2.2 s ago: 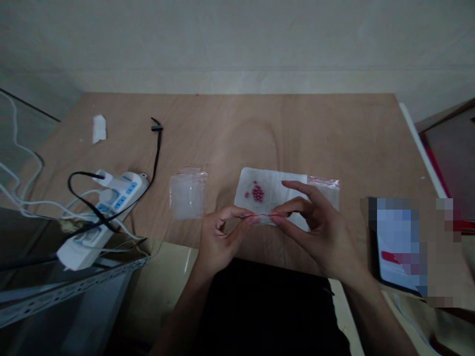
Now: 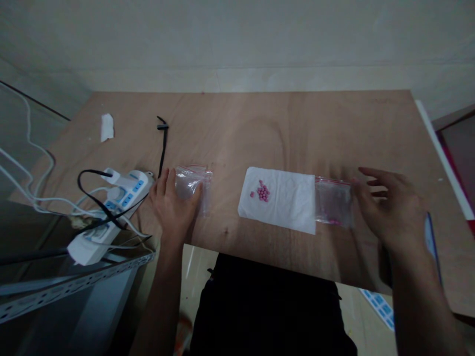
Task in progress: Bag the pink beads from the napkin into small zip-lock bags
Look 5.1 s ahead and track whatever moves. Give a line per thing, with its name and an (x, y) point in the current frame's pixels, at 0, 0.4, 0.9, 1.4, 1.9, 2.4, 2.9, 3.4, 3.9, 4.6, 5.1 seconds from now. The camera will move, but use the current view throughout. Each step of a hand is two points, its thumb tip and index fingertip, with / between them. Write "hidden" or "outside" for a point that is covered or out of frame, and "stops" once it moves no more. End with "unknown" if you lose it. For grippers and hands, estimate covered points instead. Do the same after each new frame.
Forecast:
small clear zip-lock bag: (191, 192) (230, 204) (254, 206) (255, 215) (253, 212) (256, 211) (257, 229) (264, 214) (262, 215) (234, 225) (230, 223)
left hand: (199, 184)/(176, 169) (244, 212)/(230, 180) (270, 234)/(255, 181) (269, 230)/(260, 187) (262, 223)/(252, 188) (264, 224)/(253, 194) (272, 243)/(271, 215) (264, 222)/(263, 218) (255, 226)/(260, 229) (249, 226)/(243, 216) (243, 225)/(238, 214)
right hand: (352, 182)/(357, 170) (276, 190)/(272, 184) (262, 209)/(264, 208) (266, 232)/(261, 222) (268, 218)/(262, 218) (275, 215)/(265, 217) (269, 246)/(263, 236) (276, 211)/(269, 212) (272, 216)/(268, 222) (268, 201)/(267, 194) (265, 195)/(262, 195)

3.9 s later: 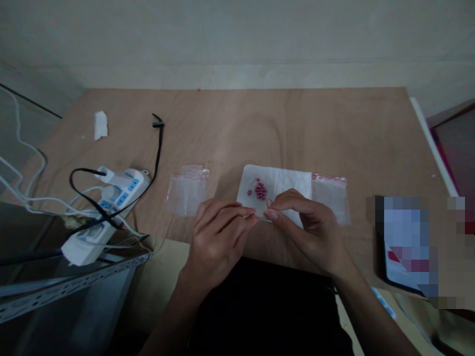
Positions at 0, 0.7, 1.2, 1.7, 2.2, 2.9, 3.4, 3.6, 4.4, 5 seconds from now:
small clear zip-lock bag: (259, 213) (231, 223) (227, 221) (226, 222) (224, 222) (228, 218) (250, 214) (247, 212) (266, 217) (270, 220)
pinch of pink beads: hidden hidden (263, 192) (264, 187) (268, 185) (271, 183) (249, 205) hidden hidden hidden
left hand: (253, 224)/(257, 226) (247, 224)/(240, 214) (241, 223)/(236, 212) (241, 224)/(235, 212) (240, 224)/(234, 212) (246, 219)/(238, 208) (264, 220)/(259, 200) (268, 224)/(253, 201) (251, 210)/(247, 215) (262, 214)/(261, 219)
right hand: (269, 213)/(266, 219) (266, 199)/(264, 192) (263, 192)/(260, 192) (269, 187)/(263, 189) (273, 184)/(267, 187) (274, 183)/(269, 187) (252, 219)/(245, 223) (255, 226)/(252, 227) (281, 214)/(282, 212) (279, 217)/(279, 217)

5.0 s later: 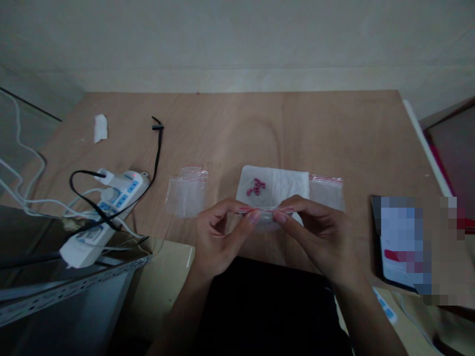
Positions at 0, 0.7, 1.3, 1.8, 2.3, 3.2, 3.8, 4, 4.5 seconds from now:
small clear zip-lock bag: (266, 219) (268, 222) (269, 227) (276, 225) (333, 198) (326, 196) stops
small clear zip-lock bag: (184, 198) (184, 198) (184, 198) (184, 198) (186, 192) (222, 216) (225, 215) (234, 211) (243, 210)
pinch of pink beads: hidden hidden hidden hidden hidden (261, 184) (262, 182) (262, 182) (239, 210)
left hand: (258, 213)/(258, 218) (268, 222)/(267, 223) (274, 222)/(267, 226) (254, 213)/(245, 224) (193, 183)/(177, 180) (239, 221)/(225, 193) (243, 221)/(228, 193) (251, 219)/(237, 190) (265, 217)/(248, 184)
right hand: (275, 216)/(275, 216) (270, 221)/(272, 222) (275, 226)/(269, 226) (300, 218)/(290, 214) (348, 178)/(350, 170) (261, 185)/(256, 185) (266, 181)/(258, 185) (263, 181)/(257, 182) (250, 202)/(242, 200)

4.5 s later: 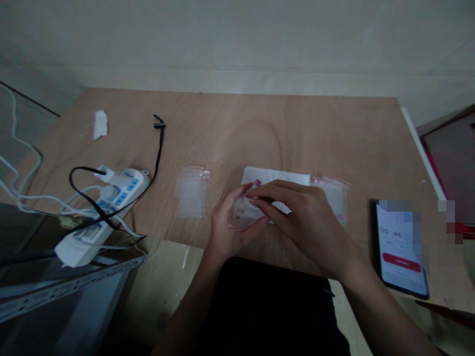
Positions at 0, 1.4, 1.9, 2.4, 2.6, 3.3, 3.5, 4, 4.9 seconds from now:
small clear zip-lock bag: (247, 211) (269, 217) (271, 224) (278, 223) (324, 220) (335, 205) stops
small clear zip-lock bag: (191, 193) (191, 193) (191, 193) (191, 193) (191, 193) (196, 176) (225, 192) (252, 214) (258, 231)
left hand: (268, 218)/(252, 185) (264, 213)/(263, 213) (272, 222)/(267, 222) (275, 222)/(277, 230) (225, 192)/(222, 189) (212, 173)/(192, 161) (239, 192)/(227, 175) (247, 224)/(251, 195) (267, 245)/(264, 208)
right hand: (255, 203)/(246, 200) (272, 216)/(271, 212) (273, 221)/(269, 221) (290, 220)/(281, 222) (337, 200)/(330, 200) (346, 188)/(348, 172) (291, 190)/(284, 185) (264, 208)/(254, 213) (258, 228)/(251, 232)

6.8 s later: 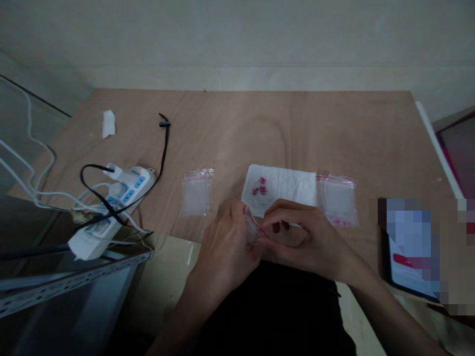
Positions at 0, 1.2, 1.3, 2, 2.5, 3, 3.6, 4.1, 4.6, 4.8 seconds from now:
small clear zip-lock bag: (254, 226) (263, 224) (263, 225) (264, 224) (256, 229) (236, 234) (229, 232) (236, 220) (250, 208) (252, 206)
pinch of pink beads: hidden hidden hidden hidden hidden (263, 190) (264, 187) (268, 185) (274, 183) (271, 184)
left hand: (248, 236)/(249, 218) (257, 227)/(263, 229) (255, 228)/(260, 232) (249, 229)/(261, 226) (274, 263)/(263, 197) (256, 236)/(244, 220) (247, 234)/(237, 220) (253, 222)/(243, 210) (260, 208)/(250, 197) (264, 207)/(252, 194)
right hand: (259, 239)/(257, 236) (270, 232)/(267, 225) (272, 230)/(266, 227) (270, 219)/(268, 230) (265, 249)/(259, 245) (266, 195)/(266, 187) (267, 187)/(260, 189) (273, 187)/(267, 190) (278, 184)/(272, 186) (272, 189)/(267, 188)

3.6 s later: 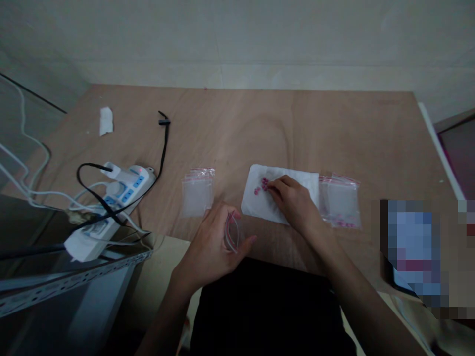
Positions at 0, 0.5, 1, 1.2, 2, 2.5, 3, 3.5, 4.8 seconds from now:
small clear zip-lock bag: (232, 233) (239, 222) (253, 209) (255, 207) (263, 226) (278, 233) (278, 243) (283, 250) (345, 200)
pinch of pink beads: (266, 187) (270, 185) (277, 183) (275, 184) (259, 226) hidden hidden hidden hidden
left hand: (250, 235)/(240, 221) (256, 224)/(247, 211) (264, 210)/(253, 198) (267, 208)/(256, 195) (281, 241)/(266, 203) (264, 230)/(264, 230) (277, 245)/(273, 237) (278, 244)/(277, 249) (210, 184)/(185, 181)
right hand: (270, 187)/(262, 190) (276, 187)/(269, 190) (281, 184)/(274, 186) (276, 190)/(270, 189) (279, 226)/(273, 228) (292, 234)/(292, 208) (295, 237)/(295, 246) (285, 245)/(286, 255) (360, 179)/(367, 169)

